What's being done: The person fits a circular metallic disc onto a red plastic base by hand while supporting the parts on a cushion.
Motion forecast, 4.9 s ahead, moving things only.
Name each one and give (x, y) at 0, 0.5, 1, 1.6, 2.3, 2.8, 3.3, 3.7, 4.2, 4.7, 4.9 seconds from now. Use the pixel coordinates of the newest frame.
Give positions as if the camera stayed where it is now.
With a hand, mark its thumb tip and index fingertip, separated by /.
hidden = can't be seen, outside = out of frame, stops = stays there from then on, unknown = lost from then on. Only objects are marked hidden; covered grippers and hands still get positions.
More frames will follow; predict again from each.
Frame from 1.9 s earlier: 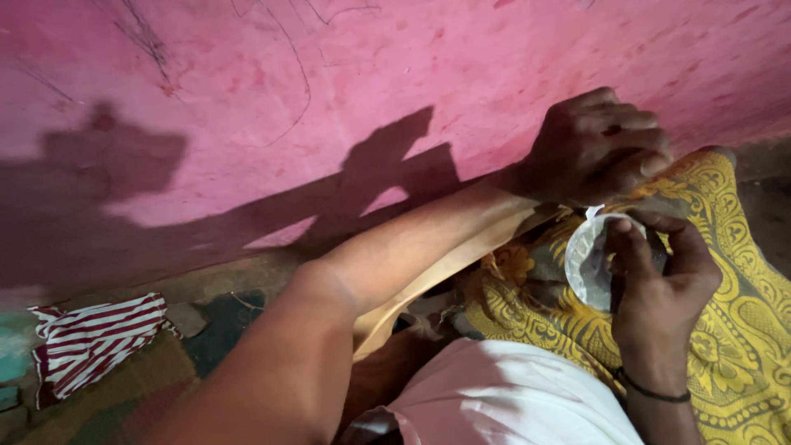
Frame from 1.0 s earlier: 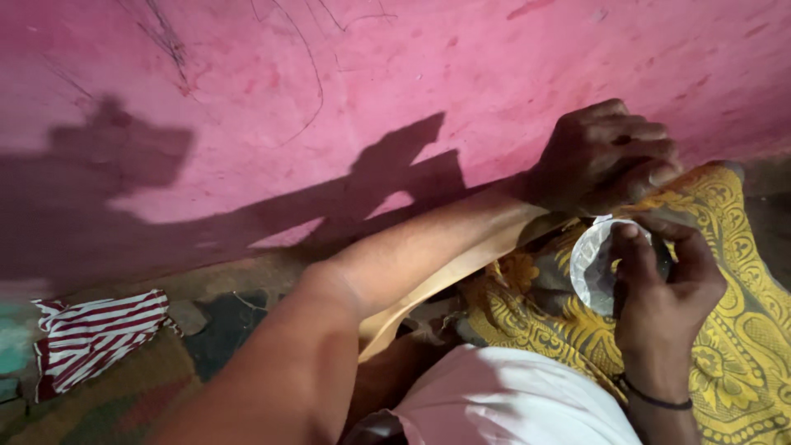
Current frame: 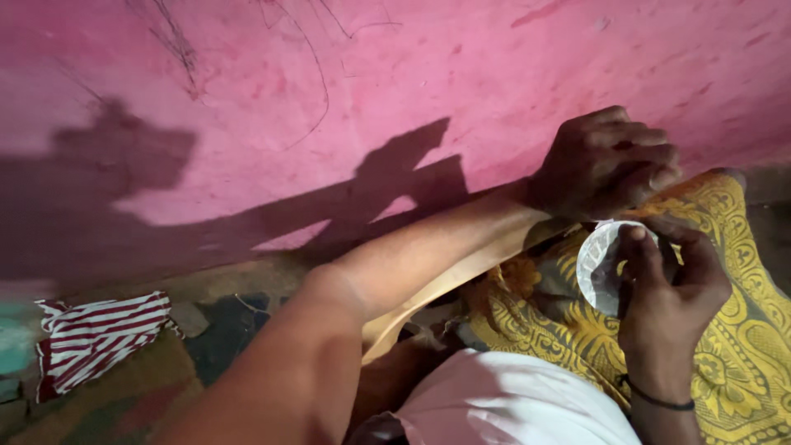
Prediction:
circular metallic disc: (620, 268) (621, 249) (621, 258) (639, 296) (651, 323) stops
red plastic base with metal ring: hidden hidden hidden hidden hidden (643, 170) (635, 164) (656, 129) (631, 127) (597, 145) (598, 154)
left hand: (663, 176)/(661, 163) (666, 166)/(656, 166) (666, 175)/(660, 169) (657, 171)/(643, 164) (655, 191)/(694, 161) (663, 199)/(727, 113) (661, 102)/(673, 33) (631, 80)/(646, 92) (656, 58)/(633, 141) (634, 93)/(597, 133) (629, 120)/(601, 141)
right hand: (638, 226)/(646, 222) (642, 209)/(650, 210) (644, 216)/(647, 219) (654, 265)/(653, 261) (643, 217)/(634, 200) (632, 202)/(637, 190) (681, 162)/(669, 158) (707, 156)/(683, 167) (614, 187)/(620, 187) (607, 200)/(652, 168) (585, 205)/(635, 160)

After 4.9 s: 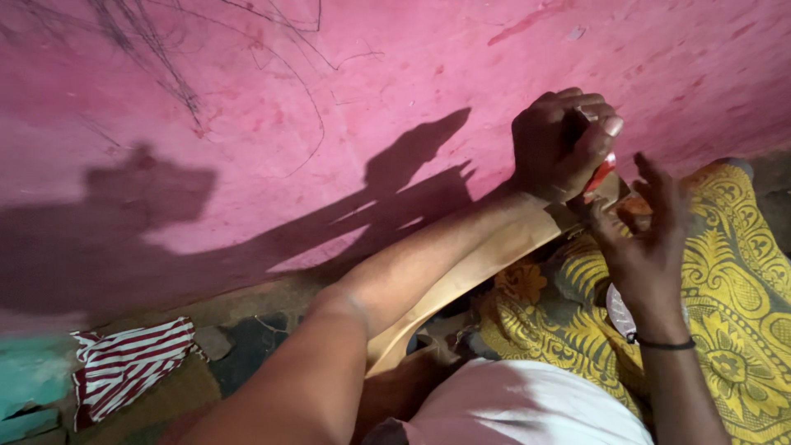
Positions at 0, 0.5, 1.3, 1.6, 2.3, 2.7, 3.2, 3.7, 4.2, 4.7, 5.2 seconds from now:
circular metallic disc: (625, 311) (625, 311) (649, 309) (652, 311) (662, 285) (735, 249) (716, 258) (711, 258) (711, 259) (728, 262) (774, 286)
red plastic base with metal ring: (591, 158) (596, 157) (599, 162) (597, 162) (599, 161) (599, 165) (597, 168) (603, 170) (604, 171) (609, 172) (602, 171)
left hand: (613, 124)/(594, 145) (625, 146)/(612, 148) (627, 152)/(606, 157) (628, 151)/(606, 155) (633, 155)/(606, 158) (639, 167)/(606, 163) (630, 163)/(604, 165) (634, 174)/(608, 166) (639, 178)/(608, 165) (642, 181)/(611, 168) (645, 177)/(604, 164)
right hand: (590, 209)/(634, 161) (634, 193)/(624, 184) (616, 318)/(648, 269) (615, 314)/(645, 271) (654, 271)/(648, 259) (762, 239)/(753, 248) (736, 225)/(731, 244) (720, 226)/(712, 240) (726, 228)/(707, 232) (737, 218)/(699, 238) (750, 244)/(698, 268)

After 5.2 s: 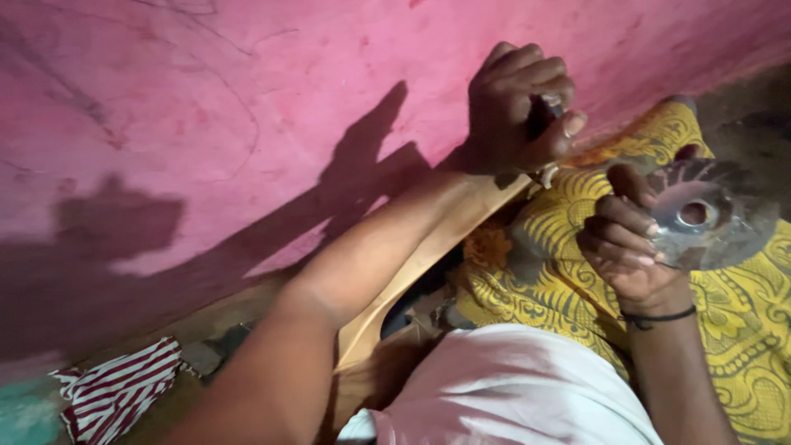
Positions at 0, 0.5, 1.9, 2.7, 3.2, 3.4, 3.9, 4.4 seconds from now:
circular metallic disc: (700, 214) (678, 218) (653, 213) (573, 250) (570, 259) (568, 258) (568, 255) (566, 267)
red plastic base with metal ring: (545, 120) (553, 128) (559, 124) (552, 124) (560, 132) (556, 129) (558, 124) (559, 119)
left hand: (586, 120)/(548, 112) (595, 126)/(561, 121) (600, 128)/(562, 116) (589, 128)/(553, 116) (595, 143)/(568, 123) (593, 138)/(563, 121) (596, 132)/(562, 114) (596, 128)/(564, 113)
right hand: (702, 176)/(655, 208) (698, 183)/(679, 185) (664, 185)/(617, 179) (560, 224)/(575, 173) (545, 237)/(559, 179) (543, 238)/(558, 182) (543, 237)/(559, 181) (533, 251)/(544, 195)

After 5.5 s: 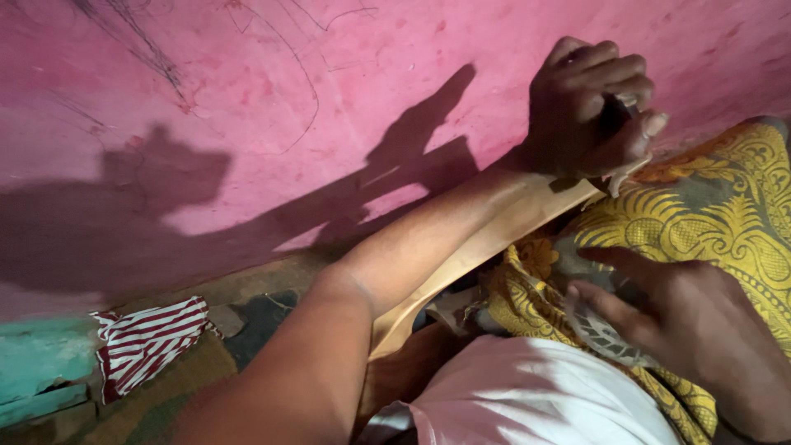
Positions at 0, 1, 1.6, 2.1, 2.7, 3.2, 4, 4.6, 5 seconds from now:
circular metallic disc: (614, 320) (627, 282) (671, 240) (631, 233) (628, 234) (629, 236) (629, 271) (632, 265) (650, 252)
red plastic base with metal ring: (618, 120) (619, 122) (617, 112) (614, 119) (618, 124) (618, 126) (614, 143) (620, 148) (689, 129)
left hand: (658, 117)/(627, 116) (661, 131)/(635, 106) (662, 113)/(625, 109) (665, 118)/(622, 112) (666, 146)/(623, 116) (666, 153)/(625, 121) (637, 101)/(624, 111) (621, 112)/(696, 91) (661, 124)/(733, 78)
right hand: (576, 295)/(596, 248) (602, 262)/(635, 182) (670, 204)/(693, 178) (629, 195)/(646, 179) (628, 194)/(639, 189) (627, 193)/(639, 187) (645, 195)/(590, 213) (646, 200)/(622, 218) (684, 182)/(666, 198)

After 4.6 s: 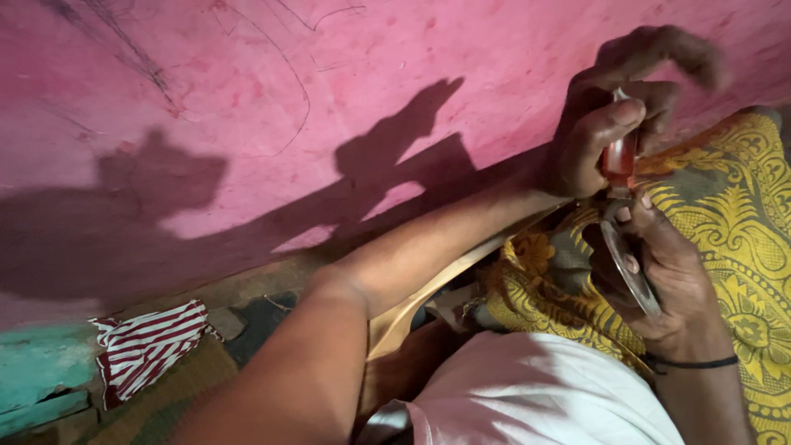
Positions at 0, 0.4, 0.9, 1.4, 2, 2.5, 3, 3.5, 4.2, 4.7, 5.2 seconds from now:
circular metallic disc: (630, 262) (649, 249) (643, 260) (644, 247) (670, 249) (677, 241) (674, 237) (674, 236) (687, 179) (678, 161) (662, 167)
red plastic base with metal ring: (619, 146) (687, 126) (650, 145) (638, 133) (617, 123) (615, 124) (607, 123) (595, 132) (592, 144) (614, 149) (603, 161)
left hand: (622, 110)/(695, 88) (662, 122)/(732, 75) (704, 102)/(717, 72) (676, 114)/(674, 76) (649, 99)/(641, 65) (649, 99)/(638, 67) (644, 101)/(636, 71) (633, 89)/(632, 90) (648, 146)/(643, 117) (613, 208)/(638, 88) (603, 218)/(623, 90)
right hand: (644, 197)/(620, 216) (681, 179)/(664, 195) (667, 194)/(649, 190) (672, 182)/(665, 200) (687, 199)/(678, 194) (690, 196)/(693, 190) (678, 195)/(687, 183) (680, 196)/(688, 185) (708, 149)/(727, 134) (693, 120)/(709, 105) (671, 124)/(681, 109)

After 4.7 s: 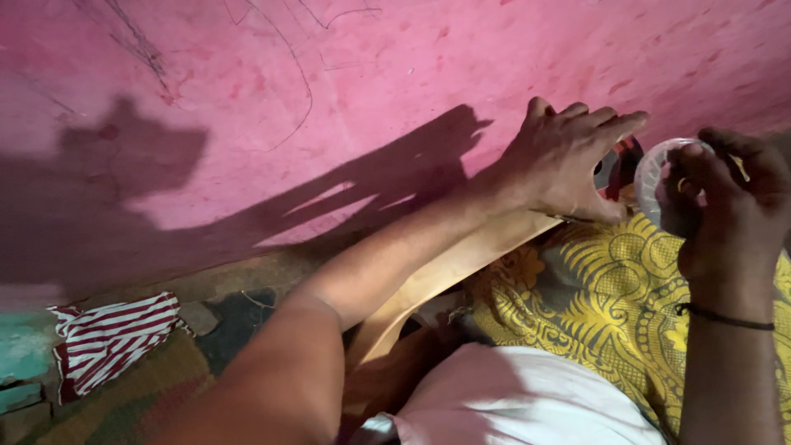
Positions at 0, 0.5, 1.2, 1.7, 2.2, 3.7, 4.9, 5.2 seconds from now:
circular metallic disc: (679, 187) (663, 191) (681, 195) (667, 200) (670, 189) (669, 193) (675, 191) (674, 183)
red plastic base with metal ring: (614, 171) (604, 181) (595, 176) stops
left hand: (611, 228)/(640, 115) (600, 237)/(629, 115) (610, 244)/(620, 130) (607, 243)/(615, 130) (609, 245)/(606, 126) (610, 246)/(612, 131) stops
right hand: (695, 149)/(711, 136) (675, 151)/(684, 138) (698, 159)/(706, 150) (684, 163)/(694, 153) (693, 153)/(696, 149) (692, 155)/(697, 154) (695, 151)/(700, 147) (695, 142)/(703, 141)

